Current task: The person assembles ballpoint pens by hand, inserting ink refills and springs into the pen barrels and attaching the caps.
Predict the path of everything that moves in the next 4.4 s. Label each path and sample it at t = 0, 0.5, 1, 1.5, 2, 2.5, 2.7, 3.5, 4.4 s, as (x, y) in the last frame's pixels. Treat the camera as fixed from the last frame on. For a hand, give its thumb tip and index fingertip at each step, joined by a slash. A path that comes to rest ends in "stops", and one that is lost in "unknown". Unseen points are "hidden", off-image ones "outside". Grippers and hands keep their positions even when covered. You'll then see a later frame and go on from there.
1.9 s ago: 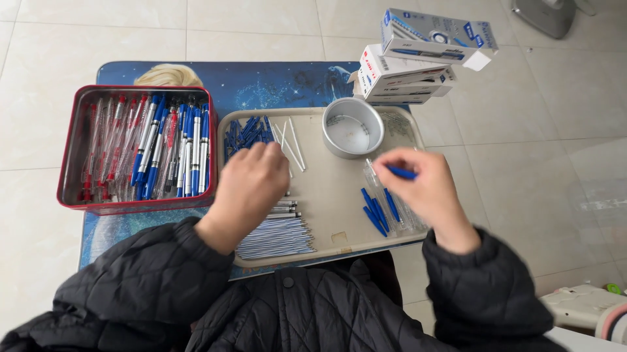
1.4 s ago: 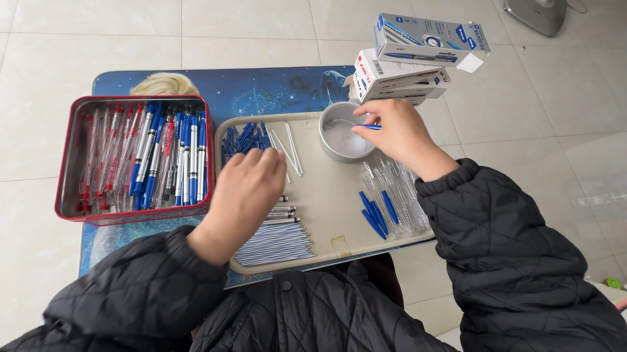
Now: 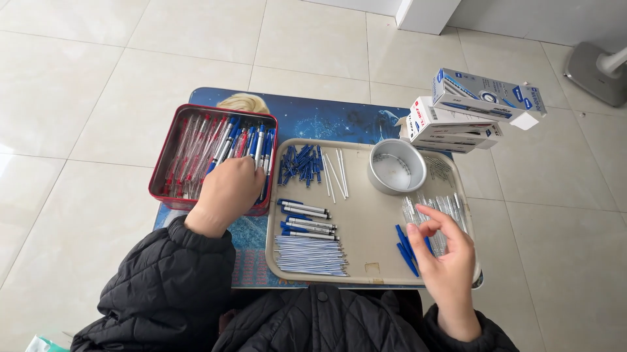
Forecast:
silver pen barrel with blue cap: (259, 149) (379, 221) (324, 237) (346, 248) (338, 243) (344, 239) (339, 238) (339, 233) (293, 209)
blue pen grip section: hidden hidden (374, 248) (389, 257) (371, 251) (387, 241) (385, 243) (390, 240) (404, 241)
left hand: (260, 167)/(249, 187) (370, 253)/(375, 246) (342, 246)/(337, 241) (336, 248)/(354, 240) (335, 244)/(337, 238) (339, 244)/(339, 234) (329, 243)/(325, 234) (328, 237)/(324, 230) (289, 205)/(291, 209)
right hand: (412, 225)/(416, 210) (377, 245)/(355, 216) (378, 252)/(358, 246) (378, 252)/(377, 272) (356, 271)/(355, 243) (374, 246)/(375, 238) (372, 247)/(373, 239) (377, 243)/(376, 235) (387, 240)/(387, 237)

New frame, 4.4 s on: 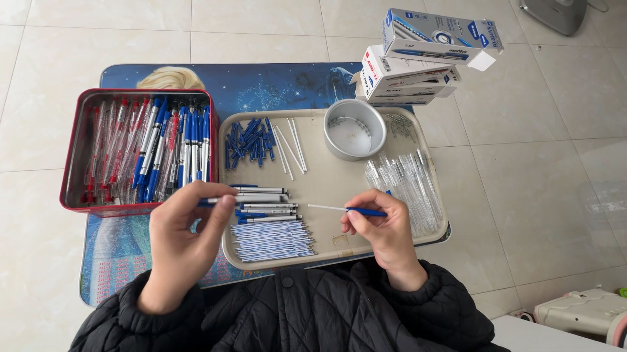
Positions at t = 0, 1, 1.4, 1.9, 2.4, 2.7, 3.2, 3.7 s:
blue pen grip section: (366, 211) (349, 224) (361, 226) (401, 200) (377, 139) (372, 130) (403, 204) (394, 202)
white ink refill: (330, 207) (315, 224) (316, 225) (285, 137) (294, 150) hidden hidden hidden
left hand: (228, 197)/(233, 200) (302, 237)/(306, 211) (278, 225)/(279, 219) (273, 161)/(278, 164) (291, 175)/(286, 180) (280, 182)/(269, 174) (235, 213)/(231, 205) (212, 196)/(208, 197)
right hand: (348, 213)/(349, 209) (323, 232)/(326, 224) (331, 230)/(331, 226) (368, 197)/(369, 192) (360, 143)/(356, 138) (367, 130)/(362, 126) (388, 195)/(389, 188) (379, 192)/(388, 184)

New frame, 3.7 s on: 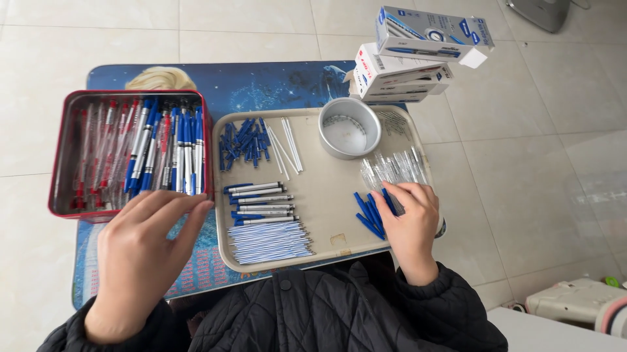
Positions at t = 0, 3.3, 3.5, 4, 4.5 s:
silver pen barrel with blue cap: hidden (153, 135) (199, 156) (301, 241) (300, 249)
blue pen grip section: hidden (147, 103) (226, 136) (337, 239) hidden
left hand: (207, 203)/(203, 204) (162, 158)/(154, 166) (186, 176)/(188, 166) (292, 250)/(300, 240) (297, 255)/(286, 255)

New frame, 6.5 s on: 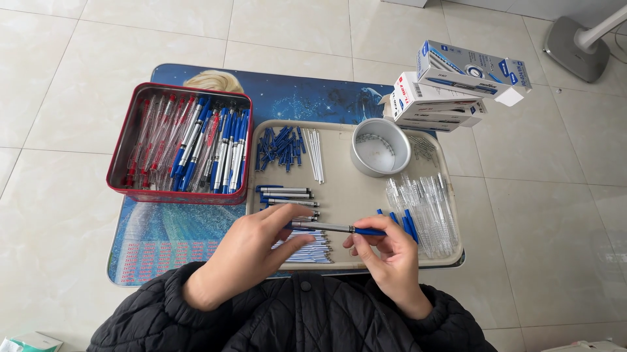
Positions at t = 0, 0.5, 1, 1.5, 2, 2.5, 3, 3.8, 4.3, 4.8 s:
silver pen barrel with blue cap: (318, 226) (316, 236) (313, 231) (292, 203) hidden hidden hidden hidden hidden hidden
blue pen grip section: (369, 232) (357, 244) (368, 240) (386, 232) (372, 239) (404, 230) (419, 233) (402, 150) (448, 209) (430, 226)
white ink refill: hidden hidden hidden (351, 222) (337, 235) (332, 194) (328, 161) hidden hidden hidden
left hand: (308, 235)/(304, 226) (307, 230)/(299, 233) (300, 225)/(295, 227) (278, 210)/(283, 204) (311, 244)/(314, 214) (286, 186)/(287, 186) (331, 191)/(329, 193) (316, 144)/(294, 153) (283, 135)/(263, 155) (264, 138)/(254, 149)
right hand: (354, 237)/(355, 230) (342, 247)/(338, 237) (347, 242)/(346, 231) (365, 228)/(364, 229) (347, 239)/(348, 237) (378, 225)/(380, 224) (390, 225)/(393, 223) (391, 152)/(389, 145) (432, 206)/(433, 197) (427, 220)/(435, 221)

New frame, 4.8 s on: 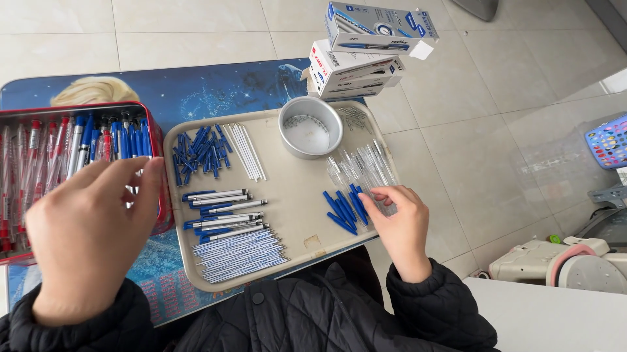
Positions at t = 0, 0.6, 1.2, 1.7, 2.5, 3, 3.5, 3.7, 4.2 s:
silver pen barrel with blue cap: hidden (139, 172) (144, 168) (259, 216) (262, 241) (253, 241) (250, 236) stops
blue pen grip section: hidden (135, 140) (137, 137) (302, 192) (307, 231) (306, 227) (310, 225) stops
left hand: (152, 159)/(145, 175) (148, 186)/(126, 204) (147, 185)/(141, 203) (237, 237)/(237, 224) (261, 249)/(244, 251) (254, 253)/(240, 244) (236, 247)/(229, 242) (242, 252)/(231, 237) (241, 245)/(234, 240)
right hand: (362, 197)/(370, 196) (319, 210)/(320, 221) (315, 213)/(318, 222) (342, 213)/(312, 176) (297, 234)/(285, 237) (290, 238)/(284, 229) (295, 234)/(290, 221) stops

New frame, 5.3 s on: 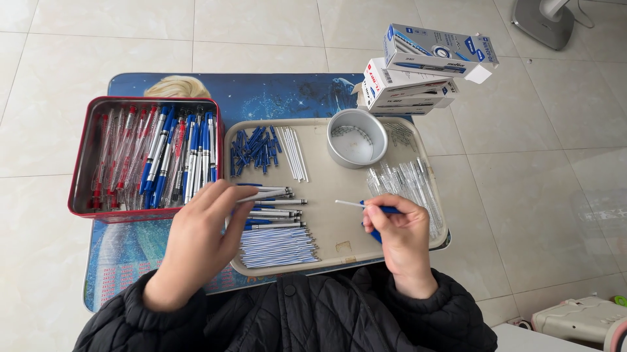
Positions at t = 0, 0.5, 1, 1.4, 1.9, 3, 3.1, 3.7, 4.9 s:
blue pen grip section: (386, 209) (368, 218) (373, 217) (402, 211) (402, 205) (419, 207) (421, 212) stops
white ink refill: (353, 204) (334, 217) (320, 218) (315, 154) hidden hidden hidden hidden hidden
blue and silver pen: hidden hidden hidden hidden hidden hidden hidden (207, 152) (336, 234)
left hand: (249, 205)/(258, 197) (269, 215)/(275, 202) (285, 222)/(291, 219) (308, 184)/(314, 189) (302, 188)/(302, 190) (239, 202)/(237, 191) (229, 199)/(226, 189) (215, 168)/(199, 178) (321, 245)/(314, 242)
right hand: (365, 209)/(364, 208) (349, 220)/(346, 217) (352, 219)/(352, 216) (380, 207)/(381, 204) (377, 205)/(378, 198) (411, 213)/(421, 215) (424, 206)/(427, 208) (370, 205)/(368, 206) (360, 227)/(347, 229)

